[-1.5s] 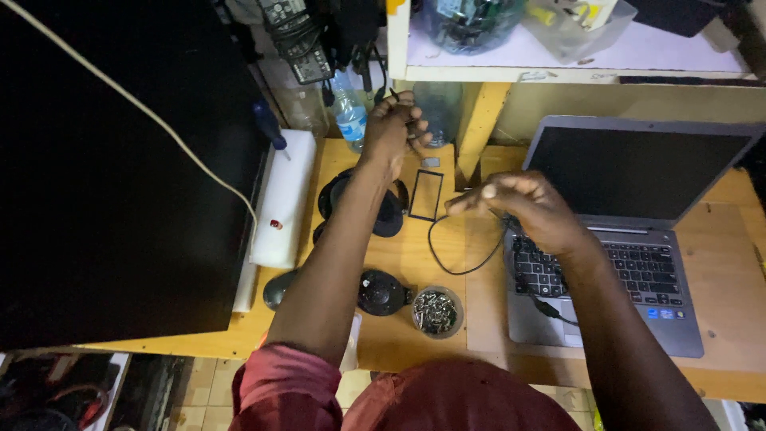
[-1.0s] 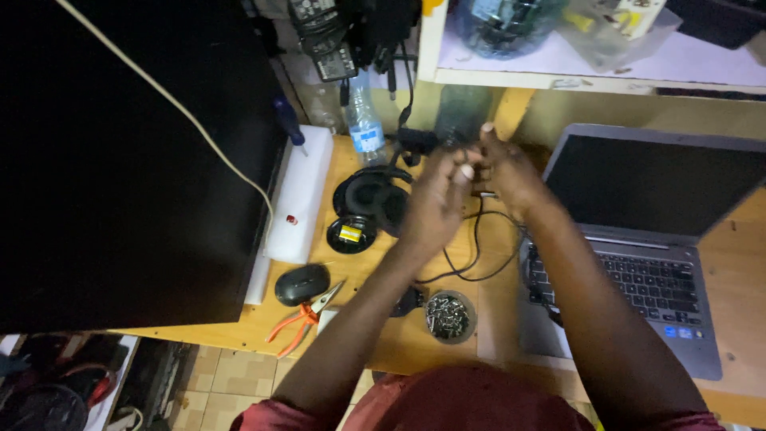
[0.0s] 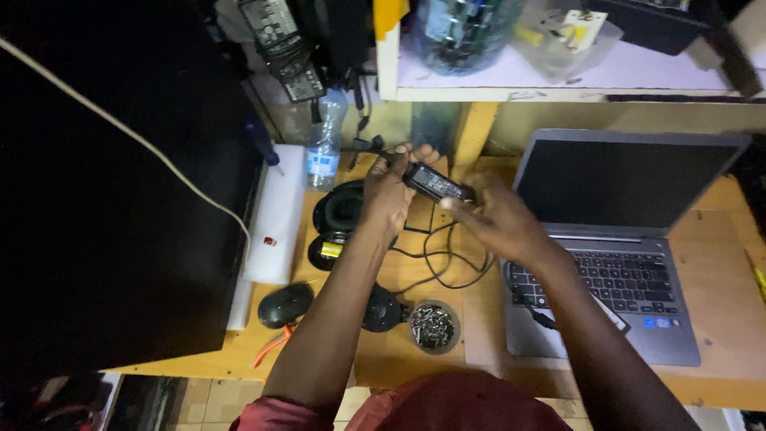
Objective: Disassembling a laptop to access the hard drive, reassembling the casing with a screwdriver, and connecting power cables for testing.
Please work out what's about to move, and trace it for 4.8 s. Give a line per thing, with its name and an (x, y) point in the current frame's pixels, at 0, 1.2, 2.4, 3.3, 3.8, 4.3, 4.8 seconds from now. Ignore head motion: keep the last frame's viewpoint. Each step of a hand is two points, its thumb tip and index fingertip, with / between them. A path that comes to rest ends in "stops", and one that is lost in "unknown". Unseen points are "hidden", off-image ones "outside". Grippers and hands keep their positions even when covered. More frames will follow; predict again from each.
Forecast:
slim black laptop charger with thin cable: (608, 315) (608, 315) (640, 304) (439, 208) (431, 217) (429, 219) (425, 211)
black mains power cord: (385, 156) (391, 179) (390, 183) (382, 182) (375, 181) stops
left hand: (405, 149)/(415, 146) (400, 181)/(418, 189) (402, 180)/(401, 197) (402, 178)/(405, 191) (401, 183)/(399, 193) (402, 184)/(402, 192) (409, 188)/(410, 191)
right hand: (449, 207)/(460, 187) (430, 196)/(425, 165) (621, 319)/(661, 297) (428, 213)/(434, 189) (416, 221)/(427, 199) (414, 213)/(407, 206) (413, 208)/(407, 209)

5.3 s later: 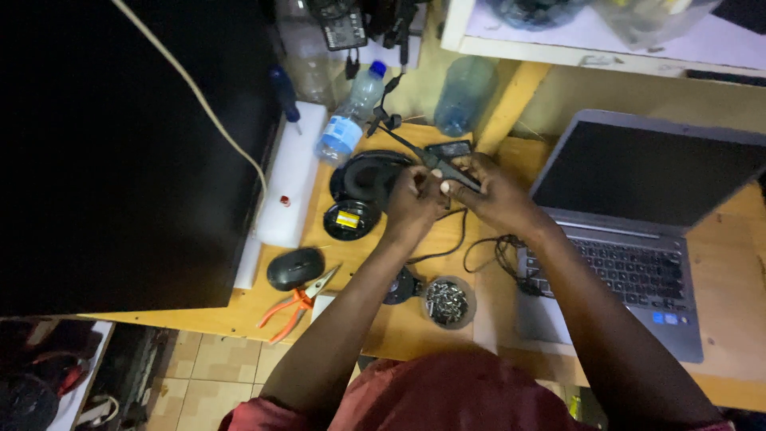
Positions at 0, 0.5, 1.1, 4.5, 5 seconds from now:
slim black laptop charger with thin cable: (457, 176) (452, 204) (464, 195) (442, 184) (550, 197)
left hand: (434, 168)/(427, 170) (437, 180)/(424, 186) (529, 271)/(537, 256) (524, 217)/(500, 224) (749, 276)/(728, 271)
right hand: (438, 177)/(443, 163) (541, 269)/(545, 267) (634, 300)/(619, 298) unknown

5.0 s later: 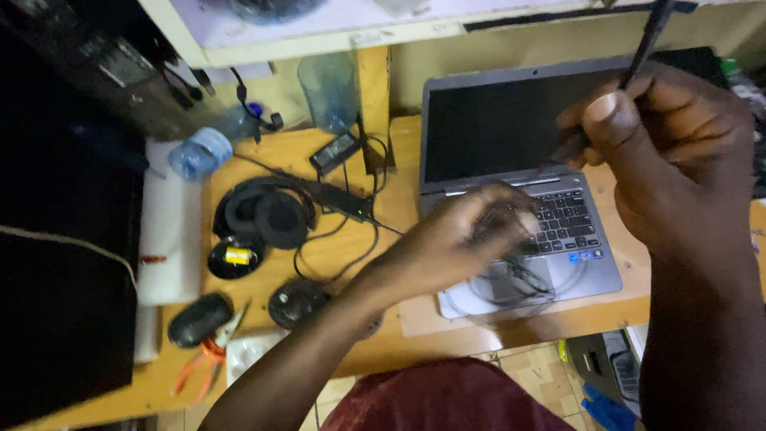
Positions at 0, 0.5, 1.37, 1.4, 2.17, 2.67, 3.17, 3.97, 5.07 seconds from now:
silver laptop: (515, 182) (515, 182) (515, 182) (515, 182) (515, 182) (515, 182) (515, 182) (488, 184) (490, 188)
slim black laptop charger with thin cable: (343, 201) (419, 157) (328, 216) (331, 215) (311, 205) (311, 201) (361, 212) (356, 213) (366, 209)
left hand: (525, 220)/(530, 212) (420, 165)/(432, 149) (291, 89)/(270, 78) (302, 92)/(284, 73) (430, 88)/(417, 82) (415, 87)/(401, 76) (448, 153)/(431, 125) (506, 238)/(448, 216) (621, 299)/(611, 289)
right hand: (593, 96)/(576, 119) (608, 121)/(586, 118) (463, 78)/(460, 78) (459, 75)/(458, 73) (639, 74)/(622, 50) (641, 109)/(637, 105) (659, 158)/(649, 154) (597, 187)/(594, 197) (624, 196)/(608, 197)

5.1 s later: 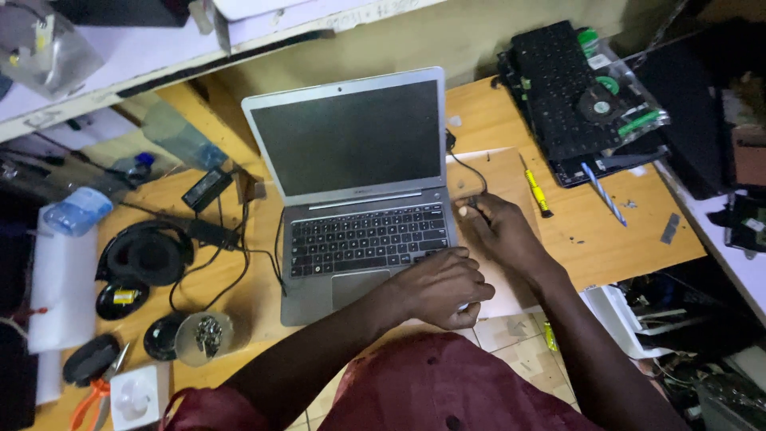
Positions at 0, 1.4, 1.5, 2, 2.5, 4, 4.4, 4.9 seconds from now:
silver laptop: (363, 201) (338, 197) (341, 197) (349, 201) (371, 199) (307, 225) (276, 240) (264, 254)
slim black laptop charger with thin cable: (213, 233) (213, 235) (214, 235) (213, 234) (202, 243) stops
left hand: (475, 310)/(469, 300) (465, 320)/(448, 326) (466, 324)/(453, 323) (312, 248)/(277, 244) (292, 246)/(299, 250) (285, 300)/(271, 258) (262, 321)/(253, 277) (252, 329)/(245, 282)
right hand: (464, 205)/(457, 206) (404, 194)/(423, 209) (406, 197)/(406, 211) (414, 190)/(403, 197) (440, 184)/(432, 201) (468, 118)/(467, 120) (442, 160)/(443, 156) (466, 147)/(461, 127)

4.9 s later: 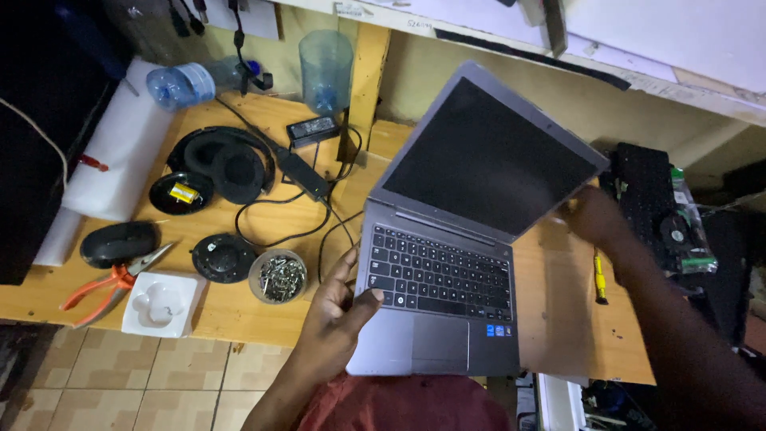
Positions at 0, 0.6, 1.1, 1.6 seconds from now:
silver laptop: (449, 227) (484, 226) (494, 208) (482, 205)
left hand: (383, 290)/(376, 240) (409, 274)/(405, 231) (420, 246)/(418, 222) (403, 256)/(401, 254)
right hand: (555, 208)/(558, 190) (577, 102)/(548, 88) (407, 218)/(403, 211) (422, 254)/(415, 250)

